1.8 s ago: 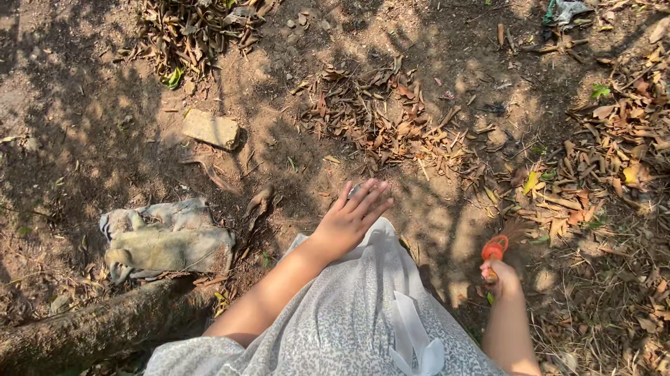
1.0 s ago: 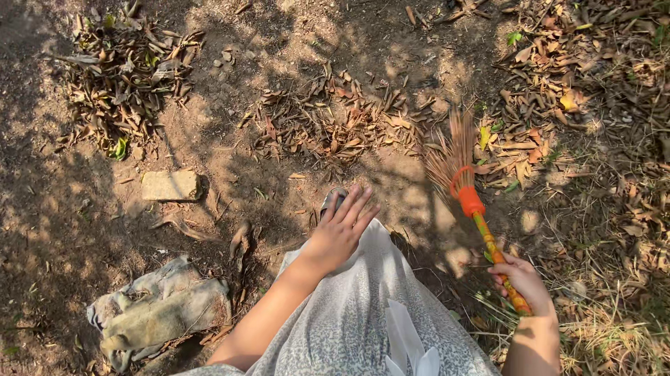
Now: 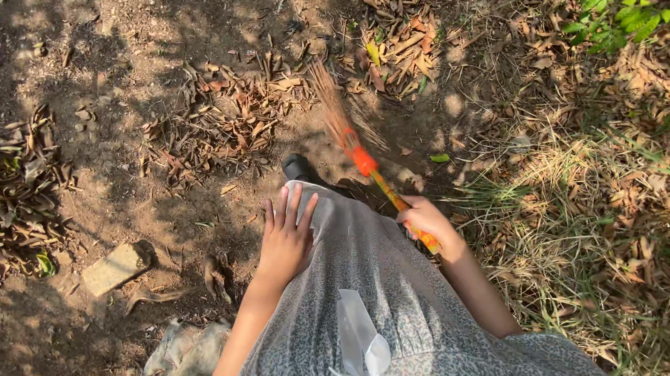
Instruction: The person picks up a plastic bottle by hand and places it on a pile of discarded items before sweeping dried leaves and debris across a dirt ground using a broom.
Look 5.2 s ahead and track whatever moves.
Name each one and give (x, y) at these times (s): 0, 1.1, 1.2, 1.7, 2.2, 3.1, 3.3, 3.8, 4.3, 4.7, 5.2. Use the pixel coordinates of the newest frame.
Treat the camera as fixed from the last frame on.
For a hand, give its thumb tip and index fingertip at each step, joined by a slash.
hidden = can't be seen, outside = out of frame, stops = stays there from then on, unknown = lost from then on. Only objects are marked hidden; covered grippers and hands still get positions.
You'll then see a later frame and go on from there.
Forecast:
stick broom with orange collar and yellow handle: (365, 164) (446, 82) (456, 83) (354, 55) (438, 90) outside outside outside outside outside outside
pile of dried brown leaves: (225, 120) (225, 120) (225, 120) (230, 94) (236, 78) (236, 78) (236, 78) outside outside outside outside
left hand: (310, 233)/(313, 196) (315, 90)/(333, 54) (305, 86)/(318, 48) (291, 63)/(301, 20) (307, 47)/outside (313, 16)/outside (322, 9)/outside outside outside outside outside
right hand: (400, 219)/(394, 209) (468, 134)/(466, 127) (459, 121)/(459, 117) (385, 111)/(380, 101) (426, 126)/(431, 126) (464, 14)/(465, 16) (439, 15)/(444, 16) outside outside outside outside

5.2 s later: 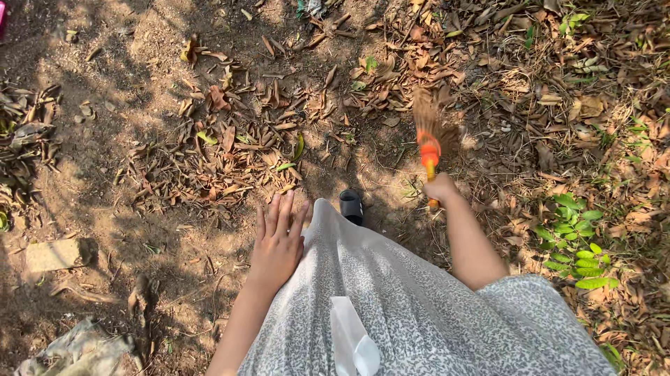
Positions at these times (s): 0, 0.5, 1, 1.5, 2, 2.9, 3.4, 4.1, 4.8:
stick broom with orange collar and yellow handle: (429, 151) (392, 146) (444, 83) (439, 54) (410, 45) (464, 47) (420, 58) (399, 60) outside
pile of dried brown leaves: (220, 155) (228, 132) (222, 117) (222, 117) (222, 117) (222, 117) (234, 66) (218, 96) (218, 96)
left hand: (303, 239)/(304, 202) (311, 214)/(315, 178) (323, 130)/(339, 94) (341, 57)/(359, 16) (323, 82)/(331, 38) (349, 77)/(348, 32) (361, 69)/(364, 20) (325, 86)/(323, 45) (288, 106)/(273, 67)
right hand: (424, 188)/(426, 188) (432, 217)/(429, 192) (446, 130)/(448, 130) (495, 119)/(490, 103) (421, 97)/(423, 93) (475, 86)/(478, 85) (501, 102)/(488, 91) (412, 101)/(418, 99) (429, 18)/(430, 15)

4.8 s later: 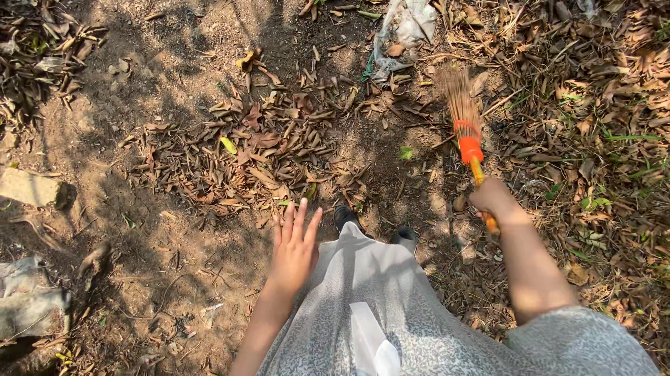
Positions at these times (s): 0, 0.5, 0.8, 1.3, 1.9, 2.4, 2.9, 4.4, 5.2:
stick broom with orange collar and yellow handle: (470, 149) (343, 171) (458, 221) (407, 217) (449, 295) (376, 285) (316, 298) (157, 342) (102, 315)
left hand: (314, 246)/(317, 209) (310, 235)/(317, 202) (331, 227)/(348, 193) (335, 243)/(352, 211) (331, 310)/(343, 280) outside outside outside outside
right hand: (475, 199)/(477, 194) (381, 236)/(385, 230) (483, 303)/(488, 299) (412, 264)/(411, 266) (465, 369)/(468, 366) (386, 316)/(387, 320) (357, 351)/(361, 348) (191, 345)/(196, 341) (136, 335)/(146, 325)

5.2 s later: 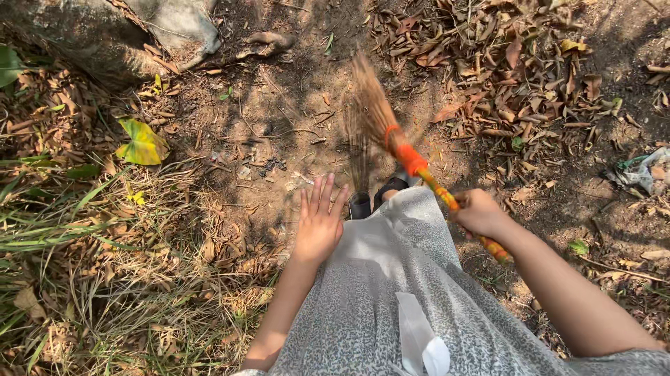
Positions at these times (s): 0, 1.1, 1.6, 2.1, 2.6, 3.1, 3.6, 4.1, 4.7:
stick broom with orange collar and yellow handle: (412, 161) (574, 166) (539, 120) outside (617, 171) (591, 21) (643, 214) (626, 96) outside
pile of dried brown leaves: (497, 68) outside outside outside outside outside outside stops
left hand: (338, 219)/(345, 186) (476, 97)/(516, 55) outside outside outside outside outside outside outside
right hand: (450, 218)/(448, 212) (580, 240)/(583, 248) (504, 128)/(505, 129) (564, 55)/(560, 58) (576, 174)/(575, 172) (534, 66)/(535, 70) (600, 232)/(590, 241) (582, 125)/(578, 131) outside

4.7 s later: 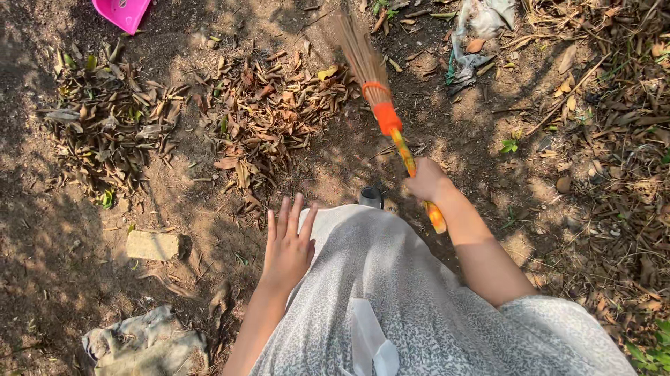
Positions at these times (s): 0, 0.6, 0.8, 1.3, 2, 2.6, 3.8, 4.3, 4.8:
stick broom with orange collar and yellow handle: (387, 119) (295, 132) (329, 79) (373, 26) outside outside outside outside outside
pile of dried brown leaves: (270, 115) (254, 110) stops
left hand: (312, 242)/(314, 204) (282, 193)/(280, 154) (272, 149)/(273, 108) (214, 99)/(212, 60) (247, 34)/outside outside outside outside outside
right hand: (408, 180)/(413, 176) (338, 181)/(333, 170) (365, 141)/(363, 129) (375, 68)/(381, 70) (410, 63)/(414, 59) (391, 31)/(390, 28) outside outside (488, 39)/(484, 27)

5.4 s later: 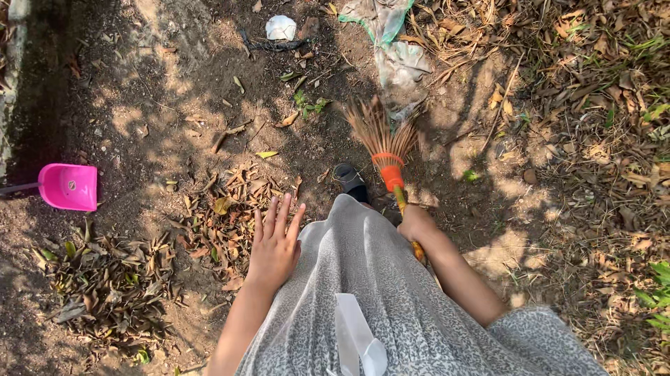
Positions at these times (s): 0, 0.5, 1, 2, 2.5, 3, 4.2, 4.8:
stick broom with orange collar and yellow handle: (392, 175) (430, 129) (440, 80) (379, 166) (405, 113) (300, 178) (299, 163) (281, 174)
left hand: (297, 240)/(302, 204) (314, 223)/(321, 184) (308, 231)/(304, 193) (328, 219)/(327, 181) (313, 234)/(312, 197) (279, 269)/(262, 237) (276, 255)/(256, 224) (198, 301)/(173, 277)
right hand: (403, 229)/(408, 218) (456, 195)/(459, 170) (447, 124)/(450, 125) (412, 213)/(408, 208) (423, 164)/(424, 161) (352, 200)/(349, 196) (365, 178)/(355, 165) (299, 194)/(298, 193)

